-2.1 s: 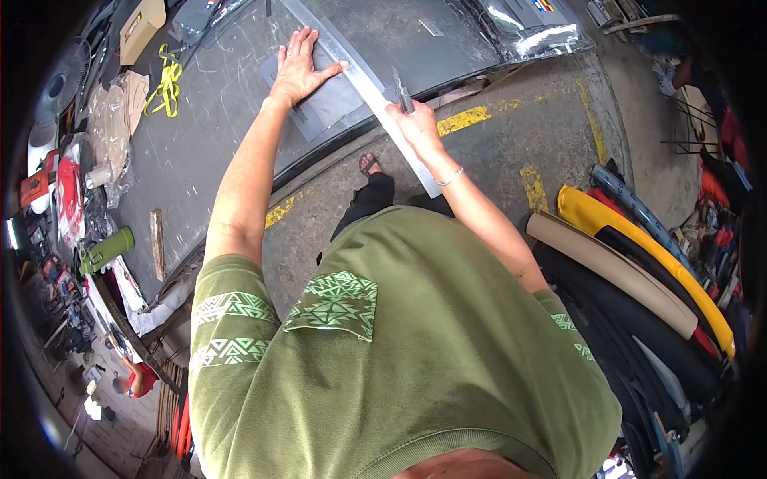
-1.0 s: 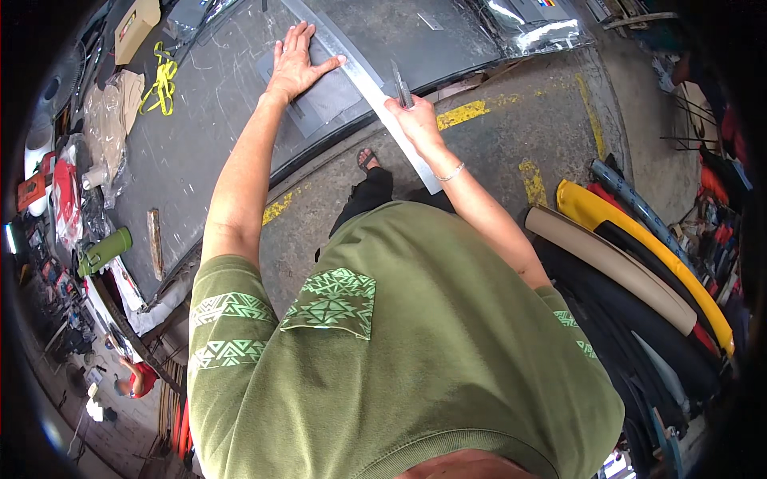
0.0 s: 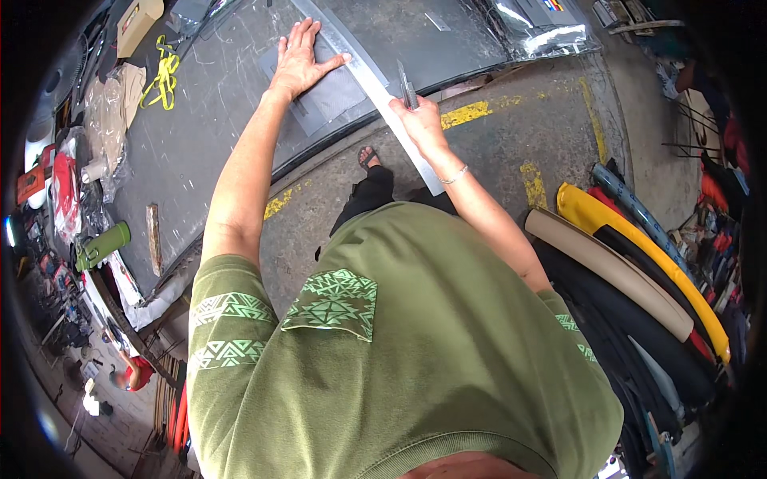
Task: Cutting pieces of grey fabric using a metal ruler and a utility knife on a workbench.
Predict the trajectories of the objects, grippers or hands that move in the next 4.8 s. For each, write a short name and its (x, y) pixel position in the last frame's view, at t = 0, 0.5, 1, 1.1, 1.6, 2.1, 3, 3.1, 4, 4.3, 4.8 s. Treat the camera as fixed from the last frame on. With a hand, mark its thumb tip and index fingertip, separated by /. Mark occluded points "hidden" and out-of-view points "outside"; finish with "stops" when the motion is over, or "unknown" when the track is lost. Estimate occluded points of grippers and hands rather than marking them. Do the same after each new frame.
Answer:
long metal ruler: (374, 86) (380, 89) (380, 90) (381, 91) (380, 92) (379, 92) (391, 99) (396, 102) (390, 100) (388, 99) (398, 103)
utility knife: (409, 90) (423, 97) (361, 42) (352, 37) (350, 35) (347, 36) (362, 44) (364, 46) (388, 82) (392, 87) (463, 77)
right hand: (392, 101)/(399, 107) (406, 100)/(418, 106) (379, 58)/(374, 30) (371, 52)/(363, 25) (367, 51)/(357, 24) (367, 50)/(354, 25) (372, 53)/(364, 29) (377, 55)/(369, 32) (406, 99)/(391, 68) (409, 104)/(396, 74) (464, 89)/(460, 56)

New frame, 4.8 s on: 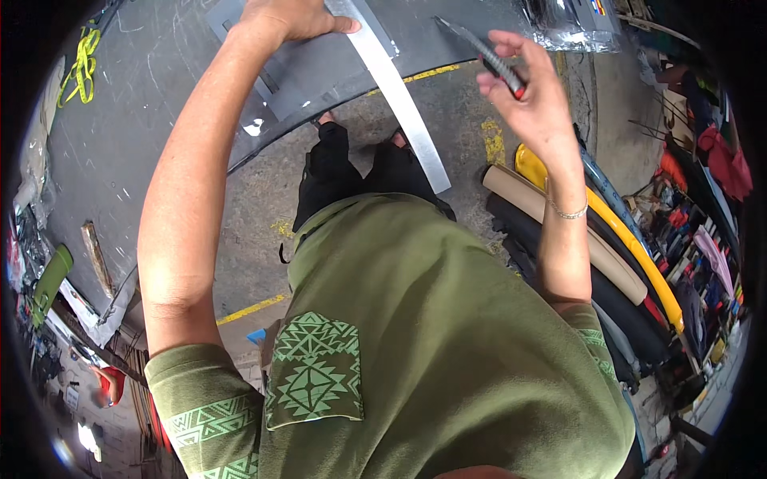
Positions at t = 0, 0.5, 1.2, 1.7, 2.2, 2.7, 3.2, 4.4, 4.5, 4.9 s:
long metal ruler: (383, 69) (378, 71) hidden hidden (381, 72) (378, 65) (361, 60) (442, 37) (438, 30) (436, 19)
utility knife: (494, 62) outside hidden hidden hidden hidden (482, 109) (498, 89) (491, 93) (492, 81)
grey fabric panel with flag patch: (304, 53) (304, 53) (304, 53) (304, 53) (304, 53) (304, 53) (304, 53) (259, 29) (262, 10) (258, 7)
thin grey offcut strip: (382, 34) (382, 34) (354, 26) (387, 36) (382, 39) outside outside stops
right hand: (492, 77)/(494, 35) outside outside outside outside unknown

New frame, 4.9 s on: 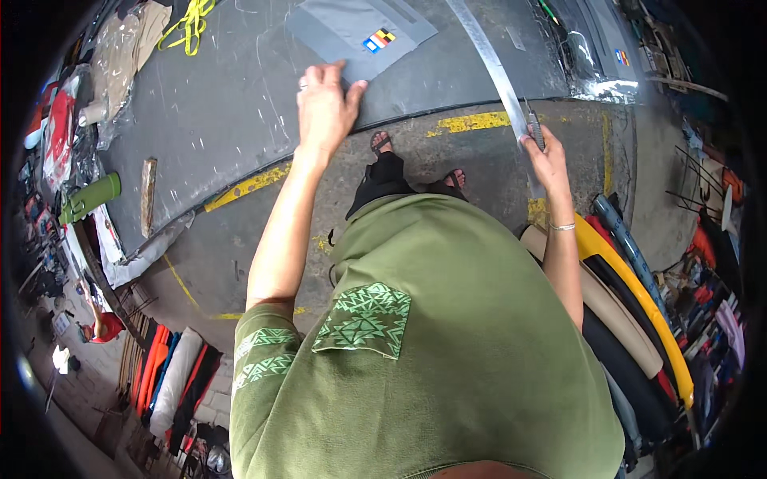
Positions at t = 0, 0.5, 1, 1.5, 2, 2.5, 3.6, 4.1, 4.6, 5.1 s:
long metal ruler: (495, 68) (515, 80) (501, 86) (426, 95) (421, 84) (413, 78) (408, 86) (415, 90) (423, 92) (424, 93)
utility knife: (536, 128) (553, 152) (533, 157) (459, 142) (471, 140) (465, 136) (448, 135) (451, 135) (461, 122) (464, 121)
grey fabric panel with flag patch: (360, 26) (448, 41) stops
left hand: (367, 85)/(344, 62) (359, 83)/(319, 42) (412, 76)/(373, 29) unknown
right hand: (527, 136)/(531, 131) (540, 152)/(539, 162) (515, 147)/(514, 157) (452, 145)/(461, 146) (457, 142)/(460, 141) (457, 137)/(464, 138) (434, 142)/(447, 146) (441, 134)/(448, 137) (448, 120)/(454, 133) (446, 120)/(450, 130)

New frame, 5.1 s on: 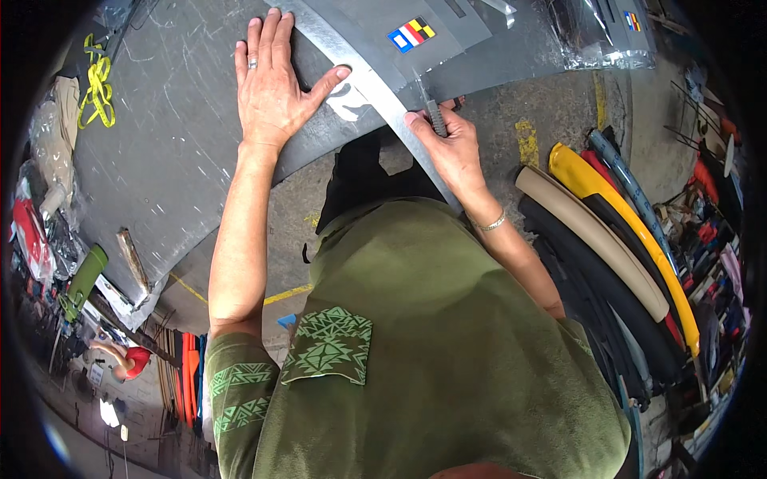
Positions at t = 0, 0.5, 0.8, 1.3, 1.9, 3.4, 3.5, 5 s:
long metal ruler: (378, 91) (381, 95) (382, 97) (383, 98) (385, 99) (357, 67) stops
utility knife: (433, 113) (434, 115) (435, 115) (436, 115) (436, 114) (444, 124) (443, 123) (452, 128)
left hand: (354, 75)/(295, 14) (358, 82)/(298, 13) (360, 85)/(301, 13) (360, 87)/(302, 13) (361, 87)/(303, 14) stops
right hand: (411, 118)/(418, 125) (412, 118)/(416, 122) (412, 117)/(416, 122) (413, 116)/(418, 124) (414, 116)/(422, 126) (421, 125)/(425, 129) (420, 123)/(425, 130) (425, 130)/(434, 143)

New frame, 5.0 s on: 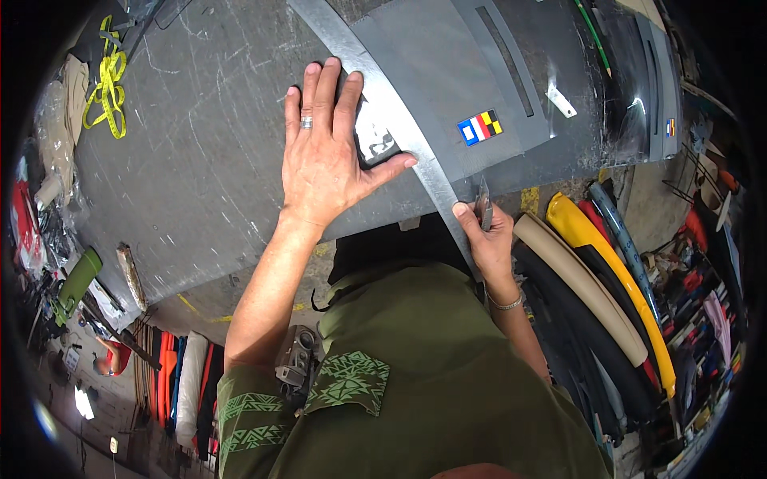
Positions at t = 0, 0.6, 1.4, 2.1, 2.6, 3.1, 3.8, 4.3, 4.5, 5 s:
long metal ruler: (405, 129) (404, 127) (406, 129) (407, 129) (431, 162) (412, 142) stops
utility knife: (484, 207) (487, 211) (486, 211) (485, 208) (472, 174) (452, 146) stops
right hand: (459, 207)/(464, 218) (461, 210)/(465, 218) (460, 210)/(463, 216) (460, 208)/(463, 215) (457, 186)/(455, 188) (441, 164)/(434, 161) stops

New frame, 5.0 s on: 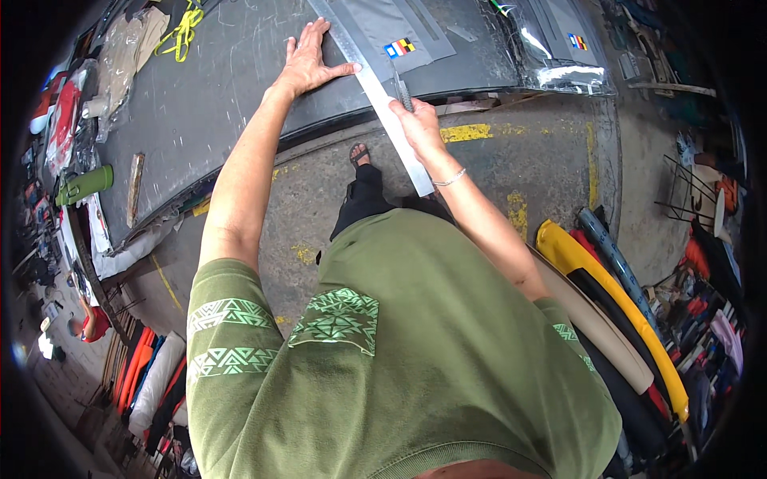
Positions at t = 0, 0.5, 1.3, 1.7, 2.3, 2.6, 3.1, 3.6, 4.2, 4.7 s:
utility knife: (403, 91) (404, 92) (408, 67) (355, 30) (355, 31) (355, 32) (355, 31) (356, 34) (375, 58) (387, 84)
right hand: (391, 102)/(390, 104) (394, 102)/(393, 105) (410, 82)/(418, 57) (372, 47)/(366, 19) (371, 49)/(364, 21) (370, 49)/(363, 21) (370, 47)/(363, 21) (371, 48)/(362, 22) (389, 78)/(381, 49) (405, 105)/(396, 70)

